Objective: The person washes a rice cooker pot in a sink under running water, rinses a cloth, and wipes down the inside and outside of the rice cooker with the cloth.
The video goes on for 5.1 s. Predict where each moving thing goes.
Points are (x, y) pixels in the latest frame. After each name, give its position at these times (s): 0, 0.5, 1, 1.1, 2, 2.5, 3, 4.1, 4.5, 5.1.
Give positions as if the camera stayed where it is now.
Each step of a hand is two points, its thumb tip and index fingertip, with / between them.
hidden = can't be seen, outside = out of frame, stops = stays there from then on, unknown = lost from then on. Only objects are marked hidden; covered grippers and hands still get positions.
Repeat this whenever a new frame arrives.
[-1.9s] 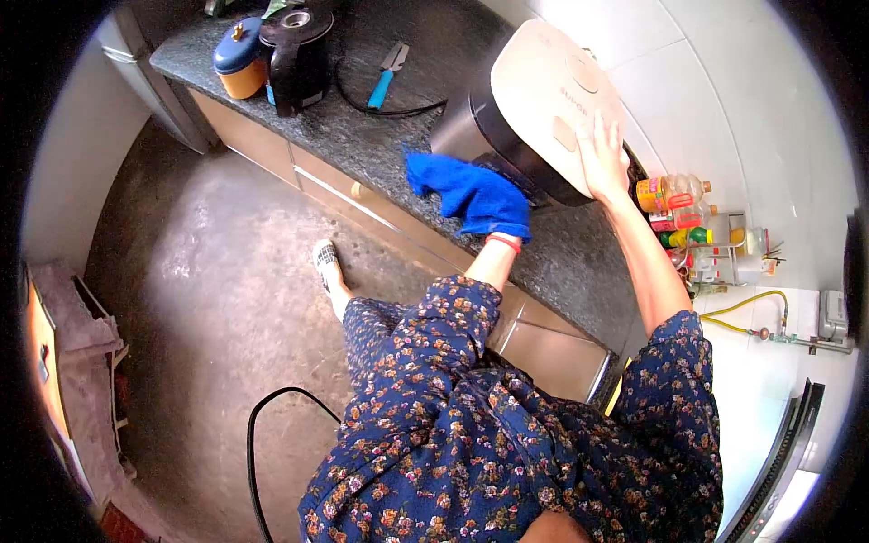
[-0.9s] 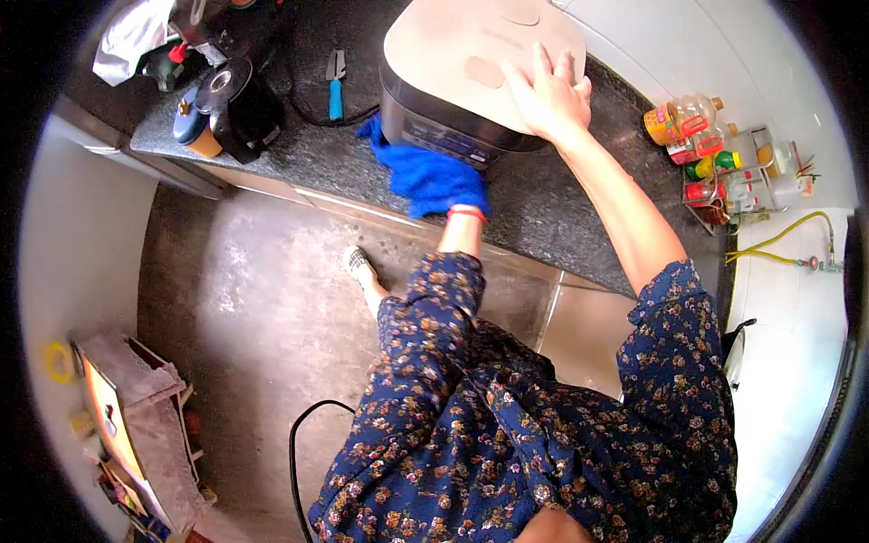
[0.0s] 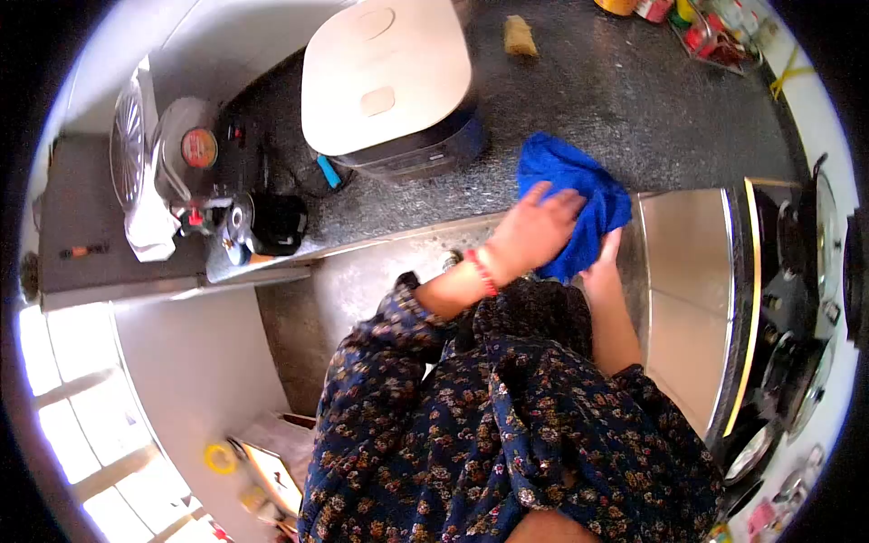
blue cloth: (576, 197) (389, 174) (488, 136) (493, 111) (479, 160) (475, 147) (425, 73) (445, 97) (396, 90) (354, 76)
left hand: (554, 229)/(575, 212) (327, 44)/(317, 24) (364, 70)/(352, 43) (363, 68)/(350, 41) (354, 81)/(321, 58) (350, 94)/(322, 64) (330, 143)/(304, 100) (317, 164)/(297, 113) (316, 176)/(298, 119) (312, 188)/(298, 124)
right hand: (617, 206)/(580, 186) (351, 169)/(359, 164) (435, 125)/(447, 109) (455, 103)/(465, 84) (467, 167)/(463, 160) (451, 156)/(449, 145) (425, 77)/(414, 73) (424, 89)/(413, 78) (359, 79)/(347, 80) (353, 92)/(335, 92)

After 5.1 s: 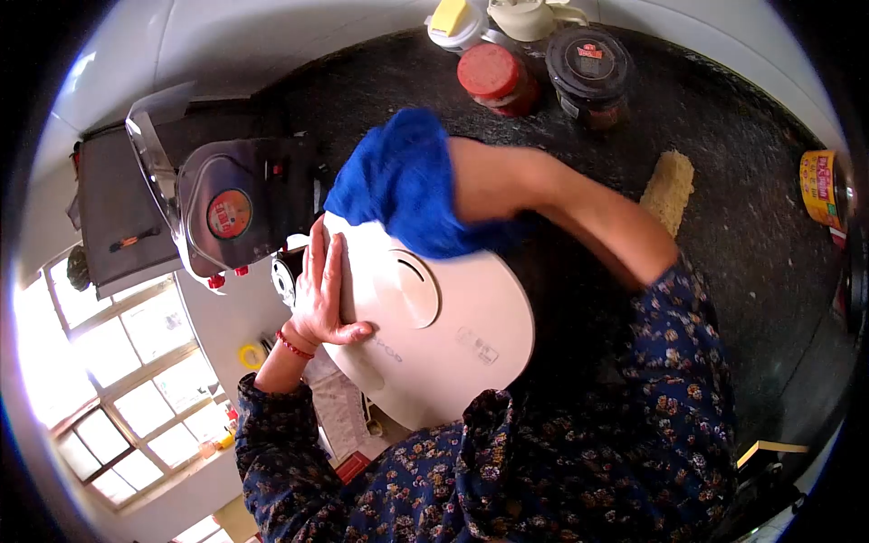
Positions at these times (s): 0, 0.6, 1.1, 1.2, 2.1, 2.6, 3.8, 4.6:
blue cloth: (405, 183) (492, 198) (504, 170) (525, 181) (452, 150) (443, 202) (512, 332) (514, 311)
left hand: (375, 330)/(338, 233) (374, 334)/(336, 231) (374, 334)/(334, 230) (374, 335)/(334, 231) (374, 327)/(338, 227) (378, 303)/(333, 211) (343, 367)/(310, 330) (420, 391)/(393, 342)
right hand: (408, 232)/(377, 223) (474, 199)/(456, 177) (463, 176)/(442, 159) (495, 183)/(471, 158) (405, 173)/(397, 168) (442, 238)/(400, 205) (506, 355)/(490, 331) (468, 327)/(440, 302)

